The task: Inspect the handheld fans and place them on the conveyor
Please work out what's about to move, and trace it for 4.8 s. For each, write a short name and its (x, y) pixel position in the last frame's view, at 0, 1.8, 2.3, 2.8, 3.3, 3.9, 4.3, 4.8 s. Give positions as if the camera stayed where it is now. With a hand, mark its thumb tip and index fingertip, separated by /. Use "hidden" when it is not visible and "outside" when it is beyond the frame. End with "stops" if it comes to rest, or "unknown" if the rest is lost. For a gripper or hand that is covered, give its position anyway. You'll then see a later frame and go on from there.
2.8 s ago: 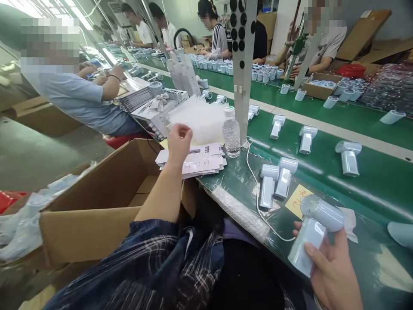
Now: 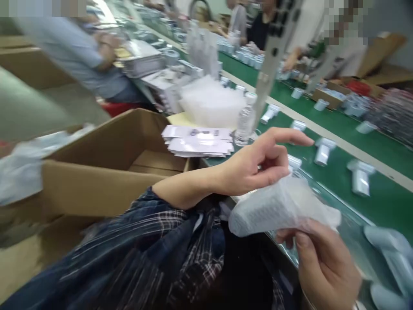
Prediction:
light blue handheld fan: (324, 151) (324, 151) (322, 141) (322, 149) (319, 146) (310, 145) (318, 150) (340, 157)
light blue handheld fan: (361, 177) (369, 181) (336, 150) (312, 169) (313, 166) (308, 166) (315, 168) (329, 167)
white charging cable: (261, 195) (261, 195) (261, 195) (255, 176) (257, 166) (259, 161) (260, 162) (257, 159)
white wiping cloth: hidden (317, 215) (314, 215) (314, 215) (265, 207) (269, 208) (267, 207) (276, 216)
left hand: (289, 167)/(302, 144) (299, 197)/(297, 198) (308, 174)/(313, 171) (300, 158)/(301, 176) (288, 143)/(297, 171) (276, 141)/(295, 171) (286, 156)/(297, 181) (313, 190)/(320, 193)
right hand: (293, 231)/(294, 218) (357, 184)/(360, 187) (318, 164)/(320, 167) (295, 214)/(299, 222) (279, 198)/(277, 205) (291, 199)/(283, 206) (298, 201)/(288, 213) (317, 209)/(324, 199)

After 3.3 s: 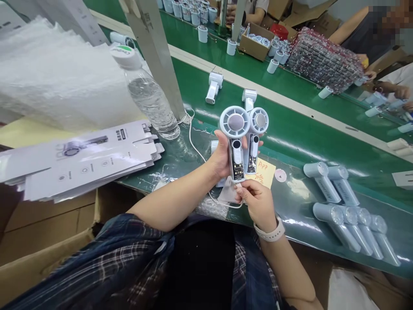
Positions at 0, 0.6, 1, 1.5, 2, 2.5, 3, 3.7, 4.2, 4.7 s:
light blue handheld fan: (236, 140) (229, 137) (240, 143) (266, 157) (292, 165) (294, 162) (288, 165) (282, 165) (277, 162) (280, 167)
light blue handheld fan: (256, 136) (252, 137) (260, 139) (273, 136) (310, 179) (309, 177) (308, 180) (306, 183) (312, 187) (315, 190)
white charging cable: (201, 158) (201, 152) (203, 152) (198, 148) stops
white wiping cloth: (229, 191) (232, 192) (229, 194) (238, 197) stops
left hand: (218, 122)/(243, 149) (204, 123)/(241, 149) (217, 145)/(245, 160) (260, 173)/(268, 165) (270, 181)/(266, 167) (272, 186)/(267, 168) (272, 183)/(264, 170) (271, 179)/(265, 164) (268, 176)/(262, 158) (270, 180)/(261, 161)
right hand: (235, 186)/(236, 191) (246, 181)/(241, 189) (252, 179)/(248, 193) (271, 177)/(274, 162) (288, 191)/(286, 181) (284, 190)/(284, 179) (284, 191)/(284, 182) (290, 191)/(286, 183) (290, 193)/(290, 184) (291, 193)/(293, 184)

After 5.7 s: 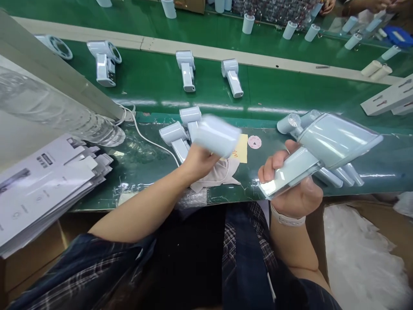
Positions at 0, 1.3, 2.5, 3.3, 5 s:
light blue handheld fan: (213, 142) (222, 143) (223, 142) (234, 151) (195, 167)
light blue handheld fan: (316, 155) (263, 147) (253, 152) (268, 157) (300, 221)
left hand: (230, 150)/(226, 141) (207, 153)/(224, 138) (225, 158)/(227, 142) (227, 165)/(231, 142) (196, 150)/(177, 108)
right hand: (308, 179)/(291, 147) (282, 142)/(242, 151) (261, 150)/(247, 149) (280, 151)/(271, 142) (296, 275)/(272, 196)

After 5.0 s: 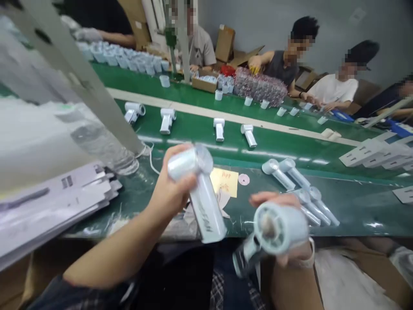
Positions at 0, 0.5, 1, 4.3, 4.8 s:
light blue handheld fan: (199, 188) (321, 193) (279, 176) (192, 158) (193, 164)
light blue handheld fan: (271, 234) hidden hidden (225, 165) (225, 165)
left hand: (203, 176)/(192, 150) (218, 172)/(219, 167) (220, 173)/(228, 175) (182, 159)/(208, 153) (180, 168)/(205, 159)
right hand: (269, 285)/(251, 214) (311, 184)/(313, 177) (266, 166)/(264, 150) outside/(214, 308) (193, 225)/(197, 235)

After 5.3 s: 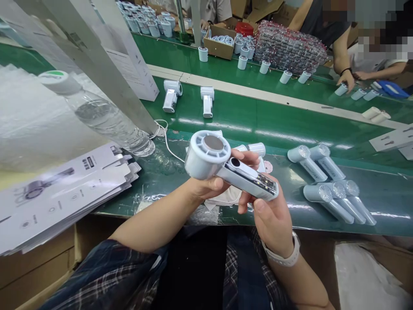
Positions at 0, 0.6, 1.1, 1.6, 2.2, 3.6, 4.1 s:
light blue handheld fan: (227, 165) (228, 168) (236, 158) (234, 157) (240, 158) (272, 168) (250, 170)
white wiping cloth: (225, 198) (225, 198) (225, 198) (225, 198) (225, 198) (235, 201) (234, 200)
right hand: (254, 200)/(253, 179) (249, 206)/(257, 184) (243, 204)/(249, 184) (240, 201)/(242, 184) (245, 194)/(244, 185) (271, 208)/(271, 199) (250, 193)/(252, 187)

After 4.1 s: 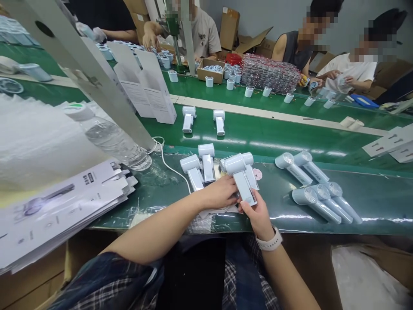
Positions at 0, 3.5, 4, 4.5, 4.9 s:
light blue handheld fan: (239, 177) hidden (250, 168) (238, 173) (226, 179)
white wiping cloth: (226, 208) (216, 199) (216, 199) (216, 199) hidden
left hand: (239, 199)/(250, 189) (11, 178)/(6, 193) (22, 184)/(12, 186) (140, 186)/(129, 192) (236, 203)/(225, 206)

